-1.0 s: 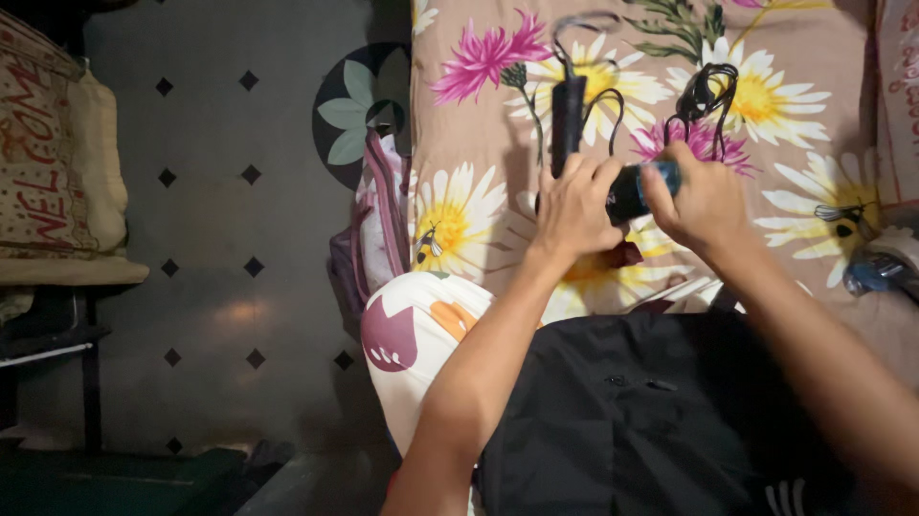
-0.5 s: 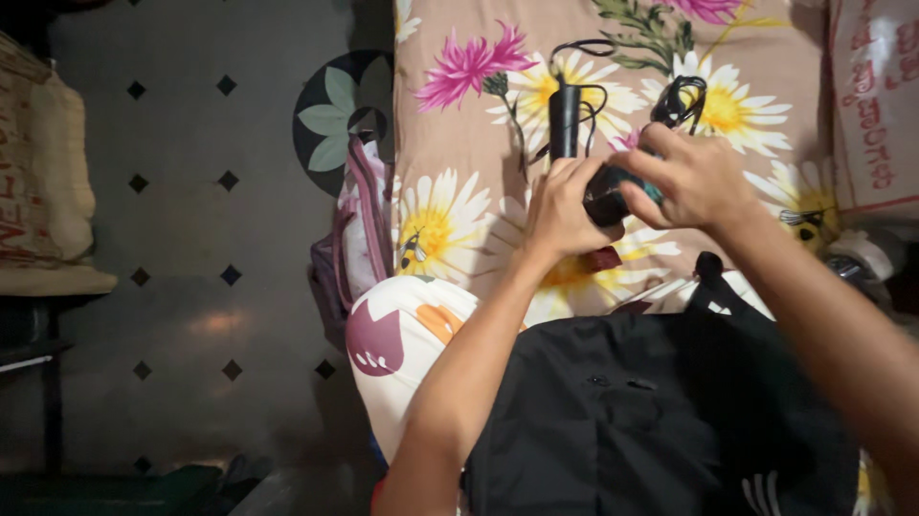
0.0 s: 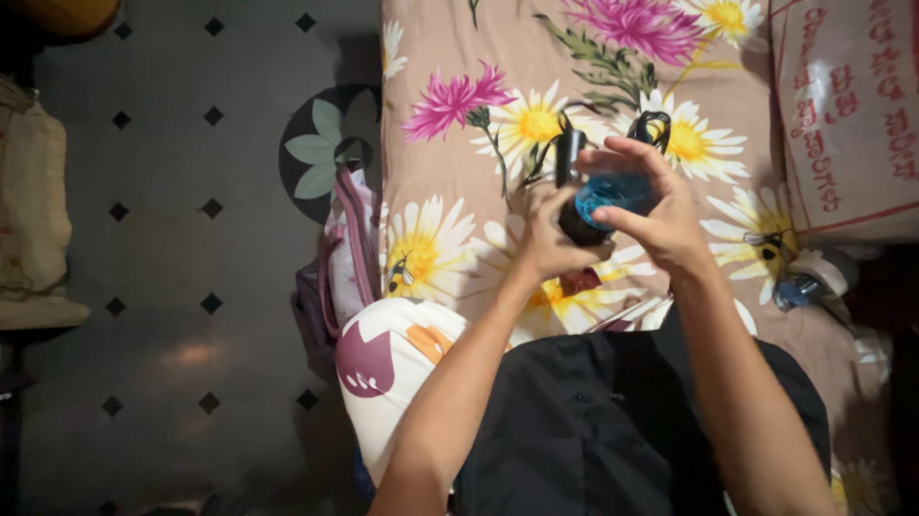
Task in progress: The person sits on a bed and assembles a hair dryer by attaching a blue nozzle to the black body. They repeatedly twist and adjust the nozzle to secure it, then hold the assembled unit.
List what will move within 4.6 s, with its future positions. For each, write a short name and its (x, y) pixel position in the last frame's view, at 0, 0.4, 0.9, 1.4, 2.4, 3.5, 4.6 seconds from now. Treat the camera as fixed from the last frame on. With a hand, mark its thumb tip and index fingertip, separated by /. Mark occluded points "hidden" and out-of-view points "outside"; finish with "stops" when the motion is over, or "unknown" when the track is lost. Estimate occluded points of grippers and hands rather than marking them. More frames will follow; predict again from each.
black hair dryer body with cord: (577, 222) (559, 210) (574, 217) (579, 225) (561, 206) (543, 200) (519, 180)
translucent blue nozzle: (613, 198) (589, 178) (601, 182) (601, 180) (589, 178) (512, 141) (510, 125)
small dark red cloth: (579, 281) (579, 281) (579, 281) (579, 281) (579, 281) (567, 196) (517, 179)
left hand: (608, 247)/(592, 191) (596, 224)/(563, 182) (606, 227)/(574, 181) (609, 251)/(606, 217) (600, 222)/(578, 179) (500, 161)/(522, 159) (507, 158)/(535, 150)
right hand: (593, 214)/(601, 153) (554, 186)/(591, 141) (561, 198)/(582, 165) (583, 220)/(572, 175) (572, 213)/(579, 150) (592, 198)/(584, 166) (503, 196)/(536, 122)

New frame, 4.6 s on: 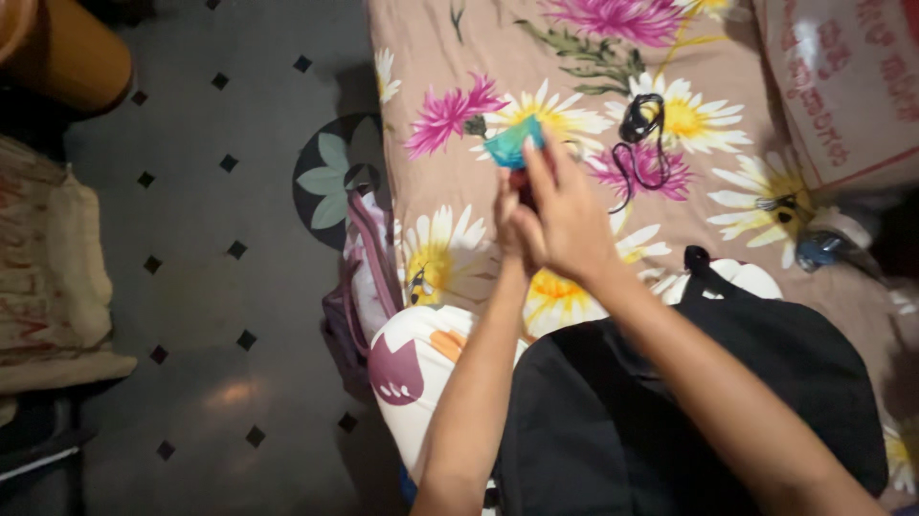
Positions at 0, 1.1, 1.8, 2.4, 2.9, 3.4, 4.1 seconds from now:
black hair dryer body with cord: (528, 193) (550, 199) (549, 216) (533, 198) (531, 199) (533, 198) (557, 218)
translucent blue nozzle: (514, 143) (556, 149) (540, 156) (516, 147) (531, 148) (524, 148) (538, 156)
small dark red cloth: (527, 192) hidden (560, 138) (547, 183) (539, 203) (541, 207) hidden
left hand: (515, 174)/(540, 164) (523, 182)/(557, 179) (516, 184)/(541, 183) (497, 179)/(534, 171) (491, 181)/(542, 165) (478, 192)/(521, 168) (555, 184)/(541, 166)
right hand: (516, 208)/(538, 138) (537, 244)/(546, 185) (545, 186)/(572, 119) (529, 220)/(529, 182) (543, 216)/(556, 157) (541, 225)/(537, 177) (573, 190)/(573, 160)

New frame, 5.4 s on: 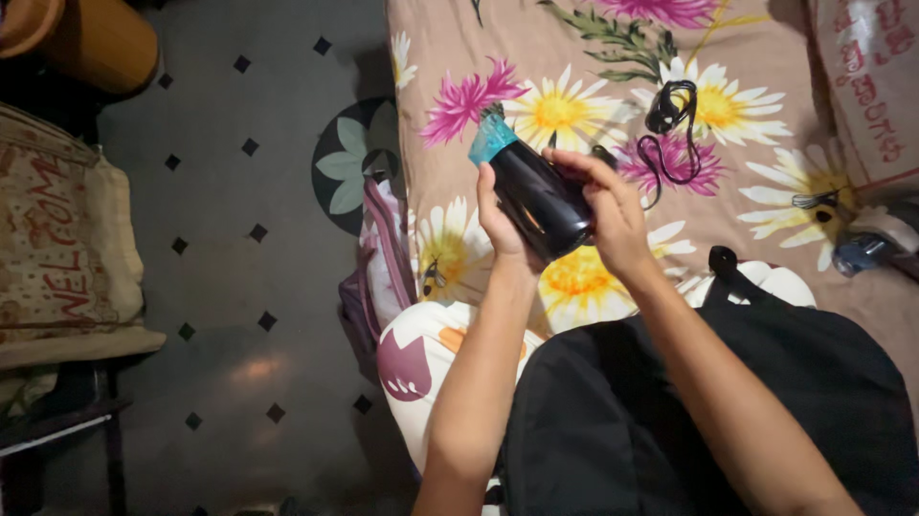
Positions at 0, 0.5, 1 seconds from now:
black hair dryer body with cord: (541, 201) (532, 212) (498, 167)
left hand: (479, 167)/(528, 156) (472, 178)/(531, 169) (518, 174)/(544, 162)
right hand: (590, 191)/(559, 161) (613, 190)/(597, 176) (569, 203)/(569, 181)

